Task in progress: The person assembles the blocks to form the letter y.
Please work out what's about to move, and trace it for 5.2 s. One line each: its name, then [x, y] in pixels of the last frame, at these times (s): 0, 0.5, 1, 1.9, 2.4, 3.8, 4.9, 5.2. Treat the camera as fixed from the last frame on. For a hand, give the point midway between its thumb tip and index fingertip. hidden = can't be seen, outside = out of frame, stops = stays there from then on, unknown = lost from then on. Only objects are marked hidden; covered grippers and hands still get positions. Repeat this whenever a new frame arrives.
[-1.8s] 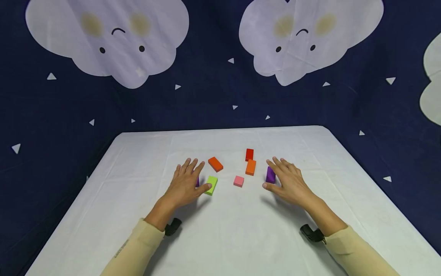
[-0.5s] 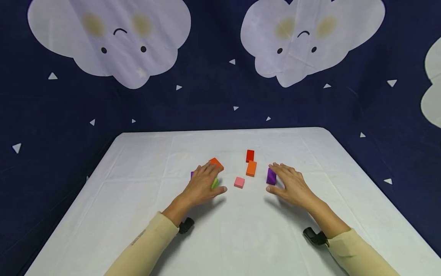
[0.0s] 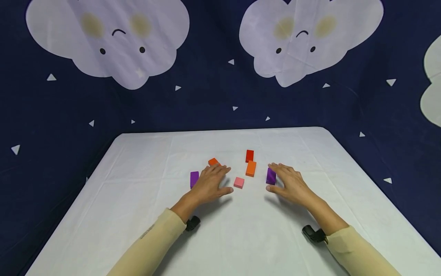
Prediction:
left hand: [232, 179] [236, 179] [239, 179] [241, 180] [242, 181] [240, 182] [241, 185] [242, 189]
right hand: [269, 176] [270, 174] [270, 173] [264, 169] [258, 167] stops

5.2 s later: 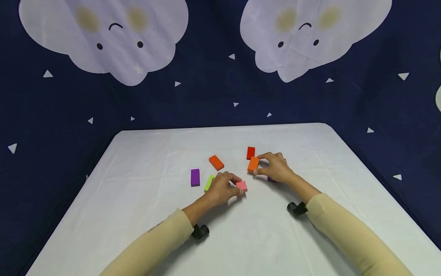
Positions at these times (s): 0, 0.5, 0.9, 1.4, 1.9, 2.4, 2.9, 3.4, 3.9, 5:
pink cube block: [242, 186] [243, 195] [242, 197] [243, 200] [242, 203] [242, 205] [244, 206] stops
orange rectangular block: [253, 165] [253, 170] [253, 175] [253, 181] [251, 189] [251, 191] stops
left hand: [243, 187] [244, 197] [243, 200] [244, 204] [244, 206] stops
right hand: [256, 165] [257, 171] [256, 177] [256, 184] [255, 192] [254, 194] stops

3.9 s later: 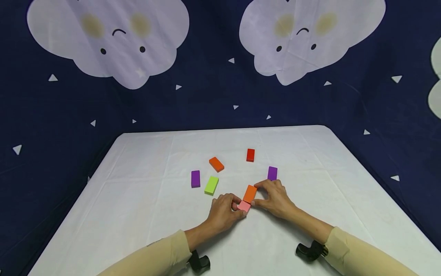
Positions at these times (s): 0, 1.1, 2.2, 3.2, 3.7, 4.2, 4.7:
left hand: [244, 208] [244, 208] [243, 206] [248, 200] stops
right hand: [255, 196] [254, 196] [254, 196] [257, 180] [258, 170] [258, 157] [254, 152]

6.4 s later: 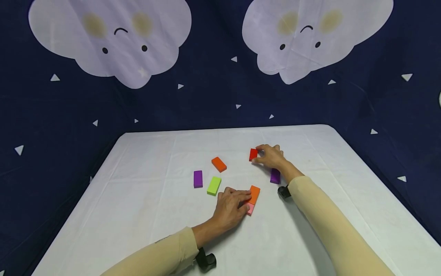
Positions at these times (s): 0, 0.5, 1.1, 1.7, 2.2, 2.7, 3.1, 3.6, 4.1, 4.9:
red rectangular block: [253, 155] [253, 155] [253, 155] [252, 154] [256, 161] [257, 167] [259, 172] [259, 175] [260, 177] [259, 179]
right hand: [256, 155] [256, 155] [256, 155] [255, 155] [259, 161] [260, 168] [261, 173] [262, 176] [262, 178] [262, 180]

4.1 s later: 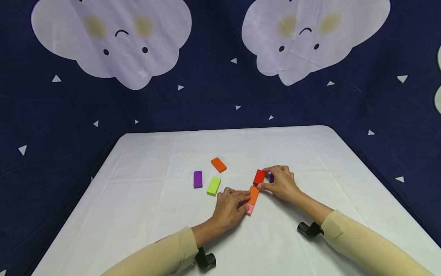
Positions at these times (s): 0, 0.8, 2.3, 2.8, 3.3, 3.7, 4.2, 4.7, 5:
right hand: [262, 178] [261, 181] [262, 180] [261, 179] [262, 177] [262, 175] [260, 173] [260, 170] [262, 167]

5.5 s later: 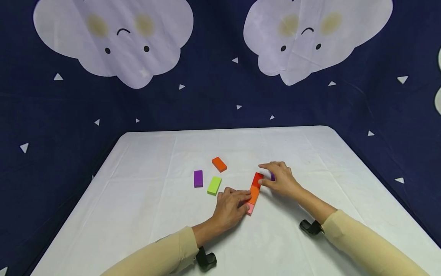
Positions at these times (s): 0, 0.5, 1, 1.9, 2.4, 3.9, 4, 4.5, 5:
left hand: [251, 201] [251, 201] [251, 201] [252, 202] [251, 202] [252, 197] [252, 190] [259, 166] [268, 167]
right hand: [260, 174] [257, 183] [257, 184] stops

